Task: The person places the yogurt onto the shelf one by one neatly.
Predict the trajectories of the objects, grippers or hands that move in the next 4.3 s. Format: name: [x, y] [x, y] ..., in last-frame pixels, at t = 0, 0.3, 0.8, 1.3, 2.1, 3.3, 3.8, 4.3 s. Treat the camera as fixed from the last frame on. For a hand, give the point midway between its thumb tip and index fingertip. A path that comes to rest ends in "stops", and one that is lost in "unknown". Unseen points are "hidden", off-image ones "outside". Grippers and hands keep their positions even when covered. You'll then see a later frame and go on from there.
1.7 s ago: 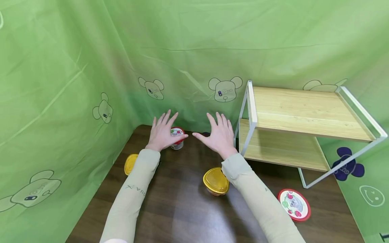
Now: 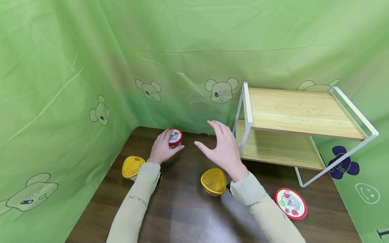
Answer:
right hand: [206, 132] [207, 135] [215, 141] [228, 144] [273, 136] [343, 128] [362, 129] [364, 130]

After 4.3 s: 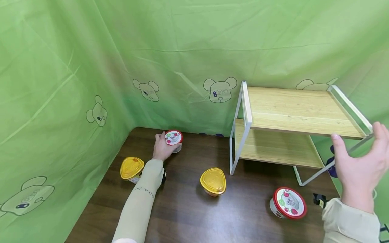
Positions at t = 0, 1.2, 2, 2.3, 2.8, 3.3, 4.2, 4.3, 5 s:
red-lidded strawberry yogurt cup: [174, 140] [175, 141] [179, 137] [181, 135] [184, 132] [188, 126] [198, 126] [200, 126] [208, 127]
left hand: [175, 138] [177, 139] [182, 135] [184, 132] [187, 129] [192, 124] [202, 123] [204, 123] [213, 125]
right hand: [363, 130] [362, 127] [358, 128] [354, 130] [354, 126] [350, 128] stops

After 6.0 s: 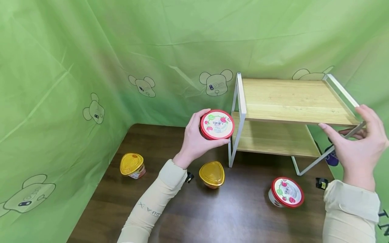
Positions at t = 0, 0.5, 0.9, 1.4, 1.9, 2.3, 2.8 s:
red-lidded strawberry yogurt cup: [217, 126] [224, 130] [228, 129] [238, 132] [249, 131] [252, 125] [256, 114]
left hand: [223, 125] [231, 129] [233, 127] [244, 132] [254, 132] [257, 126] [261, 114]

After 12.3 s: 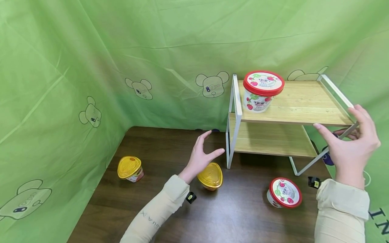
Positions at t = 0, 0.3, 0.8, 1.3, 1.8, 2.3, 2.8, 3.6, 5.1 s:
yellow-lidded triangular yogurt cup: [210, 176] [210, 176] [210, 176] [210, 176] [210, 176] [212, 175] [212, 175] [215, 169] [219, 166]
left hand: [221, 140] [219, 146] [220, 154] [223, 166] [221, 172] [220, 175] [220, 176] [223, 169] [225, 162]

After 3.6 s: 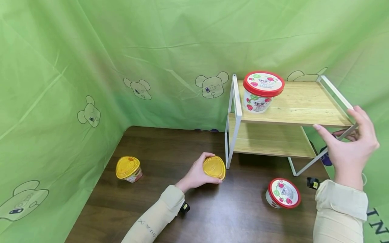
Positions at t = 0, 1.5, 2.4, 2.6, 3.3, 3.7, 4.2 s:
yellow-lidded triangular yogurt cup: [214, 169] [219, 167] [224, 167] [224, 167] [228, 167] [230, 165] [234, 164]
left hand: [222, 170] [225, 163] [229, 164] [229, 163] [232, 163] [234, 160] [239, 159]

